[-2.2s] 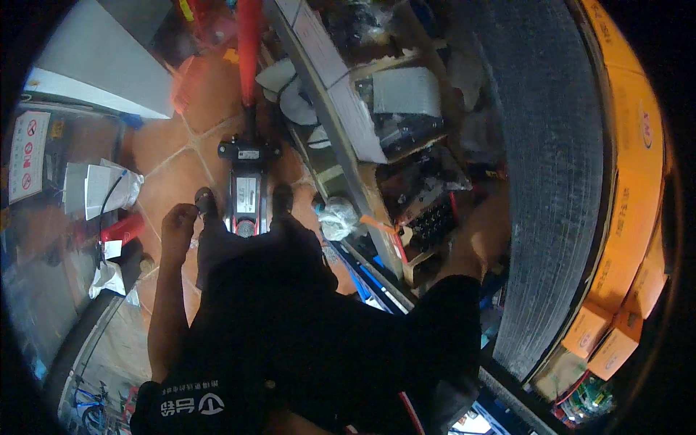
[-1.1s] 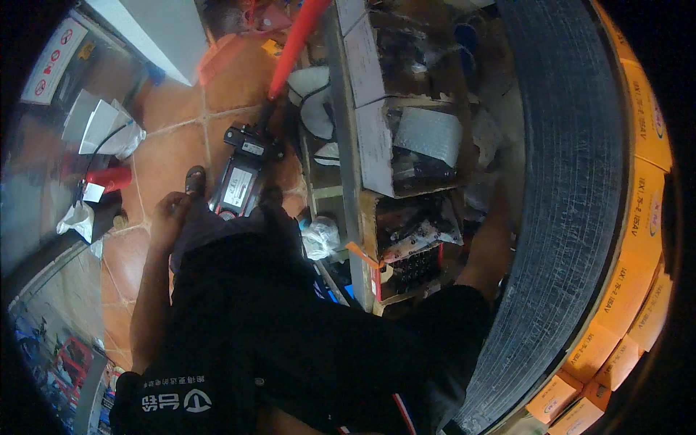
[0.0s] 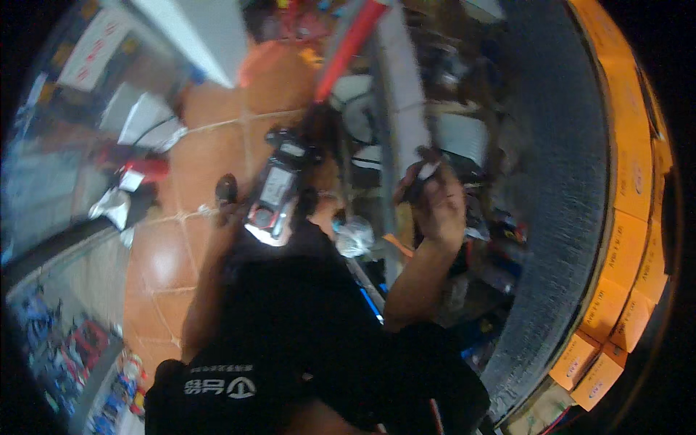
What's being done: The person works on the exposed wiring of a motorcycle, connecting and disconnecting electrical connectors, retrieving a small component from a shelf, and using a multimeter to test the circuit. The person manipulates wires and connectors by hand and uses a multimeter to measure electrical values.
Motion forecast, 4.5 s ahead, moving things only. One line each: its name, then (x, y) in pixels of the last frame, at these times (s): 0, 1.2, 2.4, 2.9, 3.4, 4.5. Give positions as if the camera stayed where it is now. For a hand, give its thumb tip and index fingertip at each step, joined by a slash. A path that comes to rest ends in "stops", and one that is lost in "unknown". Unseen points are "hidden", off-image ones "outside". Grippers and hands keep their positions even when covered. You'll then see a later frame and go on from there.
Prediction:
small black relay with white connector: (421, 178) (69, 346) (26, 286) (18, 266) (9, 247) hidden
small black relay with white connector: hidden (120, 356) (35, 311) (25, 299) (13, 286) hidden
left hand: (238, 214)/(237, 207) (117, 349)/(118, 348) (33, 312)/(35, 310) (24, 297)/(25, 295) (12, 284)/(14, 283) unknown
right hand: (428, 180)/(426, 153) (73, 348)/(69, 347) (26, 287)/(27, 285) (18, 268)/(18, 264) (9, 248)/(9, 246) unknown

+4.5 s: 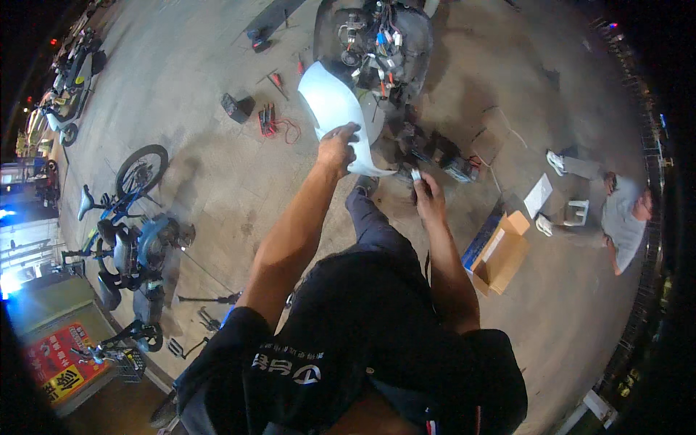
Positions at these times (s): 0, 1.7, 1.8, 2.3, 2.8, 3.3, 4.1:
small black relay with white connector: (418, 179) (397, 82) stops
wiring harness with blue and white connectors: (385, 46) (385, 27) stops
white scooter front fairing panel: (337, 112) (318, 99) stops
left hand: (352, 125)/(358, 128) (387, 71)/(391, 72) (386, 71)/(391, 72) (386, 72)/(390, 76) (386, 69)/(389, 71) (386, 69)/(389, 73) (388, 80)/(391, 81)
right hand: (416, 180)/(421, 173) (398, 84)/(397, 83) stops

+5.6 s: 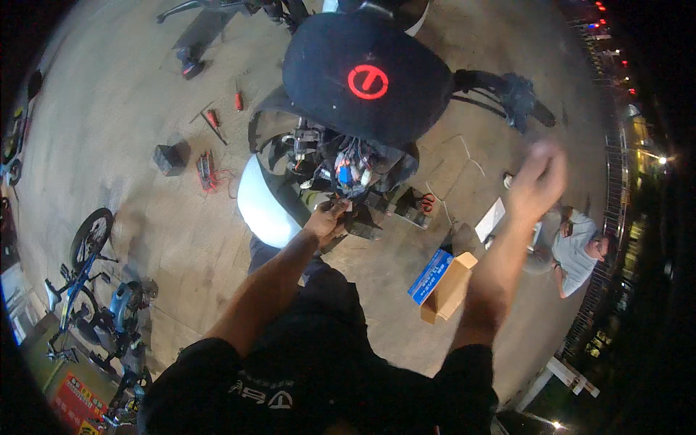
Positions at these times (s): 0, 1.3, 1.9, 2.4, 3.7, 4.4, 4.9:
wiring harness with blue and white connectors: (350, 172) (353, 176) (354, 180) (355, 179) (359, 176) stops
left hand: (347, 204)/(350, 205) (348, 212)/(348, 204) (337, 228)/(344, 207) (338, 222)/(345, 201) (350, 202)/(350, 209) stops
right hand: (528, 140)/(529, 132) (542, 67)/(523, 81) (530, 74)/(517, 72) (530, 78)/(528, 82) outside outside (423, 11)/(438, 11)

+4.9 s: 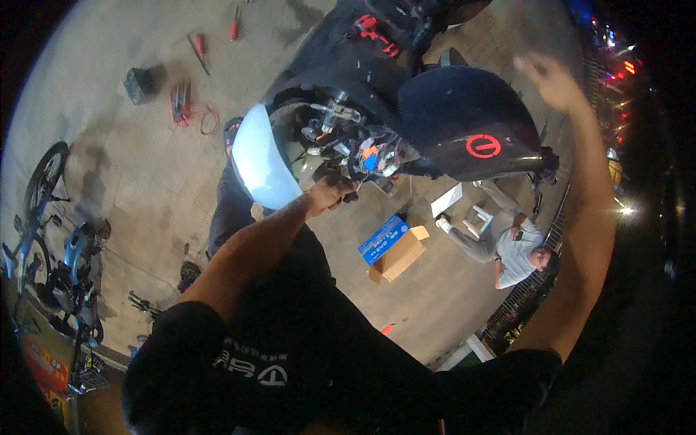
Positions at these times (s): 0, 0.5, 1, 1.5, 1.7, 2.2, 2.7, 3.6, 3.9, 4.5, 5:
left hand: (358, 184)/(356, 189) (352, 184)/(354, 187) (351, 186)/(351, 190) (348, 187)/(348, 192) (350, 186)/(350, 191) (350, 186)/(352, 190) (349, 186)/(353, 192) (350, 186)/(356, 189) (351, 188)/(354, 186) (357, 181)/(359, 173) (359, 183)/(363, 175)
right hand: (517, 60)/(521, 58) (547, 137)/(549, 144) (557, 138)/(548, 140) (565, 144)/(551, 145) (567, 141)/(553, 140) (566, 158)/(551, 153) (559, 215)/(551, 209) (530, 217)/(532, 212) (364, 189)/(370, 180) (365, 182)/(359, 182) (364, 181)/(359, 174)

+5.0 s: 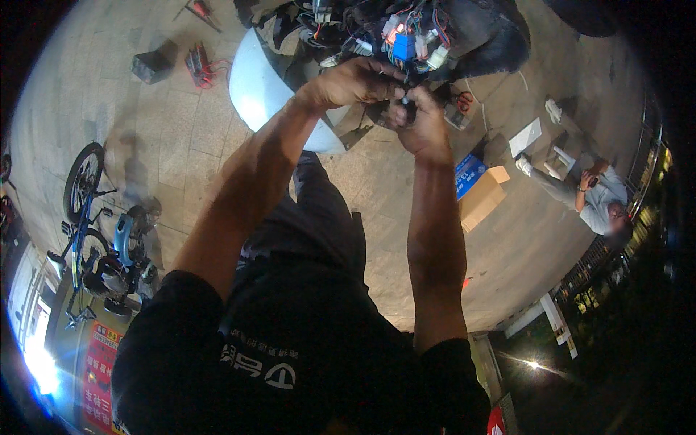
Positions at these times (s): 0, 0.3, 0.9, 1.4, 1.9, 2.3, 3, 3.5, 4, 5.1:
small black relay with white connector: (408, 107) (408, 106) (412, 112) (371, 267) hidden hidden hidden hidden hidden hidden
small black relay with white connector: hidden hidden hidden hidden hidden hidden (374, 102) (399, 107) (409, 109) (397, 102)
wiring harness with blue and white connectors: (413, 46) (412, 46) (408, 42) (407, 40) (400, 37) (392, 35) (393, 37) (399, 38) stops
left hand: (399, 92)/(406, 83) (400, 92)/(408, 84) (389, 82)/(395, 75) (387, 79)/(392, 76) (388, 78)/(396, 83) (386, 74)/(395, 75) (382, 80)/(390, 76) (383, 75)/(396, 71) (392, 78)/(401, 75) (391, 86)/(396, 82)
right hand: (408, 90)/(399, 81) (407, 89)/(402, 87) (413, 99)/(403, 102) (362, 262)/(362, 262) (347, 255)/(349, 240) (347, 251)/(349, 235) (365, 104)/(372, 93) (398, 118)/(390, 108) (409, 112)/(408, 109) (393, 108)/(404, 101)

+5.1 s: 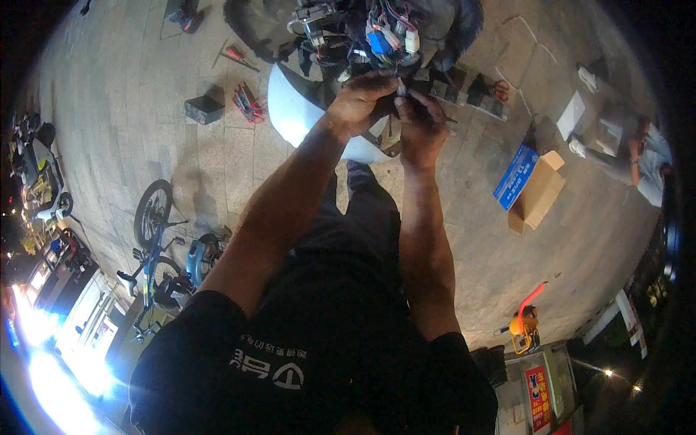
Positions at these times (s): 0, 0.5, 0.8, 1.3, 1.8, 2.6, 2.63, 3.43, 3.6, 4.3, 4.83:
wiring harness with blue and white connectors: (388, 40) (388, 40) (389, 41) (389, 37) (373, 27) (371, 20) (372, 22) (407, 30) (421, 24) (412, 30) (419, 31)
left hand: (392, 82)/(397, 78) (384, 76)/(395, 76) (388, 79)/(396, 79) (372, 71)/(373, 63) (369, 42)/(369, 36) (363, 38)/(362, 29) (363, 39)/(362, 30) (337, 78)/(341, 66) (362, 93)/(363, 79) (444, 82)/(417, 62) (424, 68)/(385, 44)
right hand: (400, 101)/(409, 92) (396, 95)/(403, 89) (395, 92)/(403, 85) (423, 50)/(436, 38) (385, 72)/(395, 39) (420, 76)/(425, 68) (415, 78)/(420, 71) (391, 86)/(400, 77) (397, 91)/(401, 83) (391, 80)/(403, 60) (386, 67)/(399, 45)

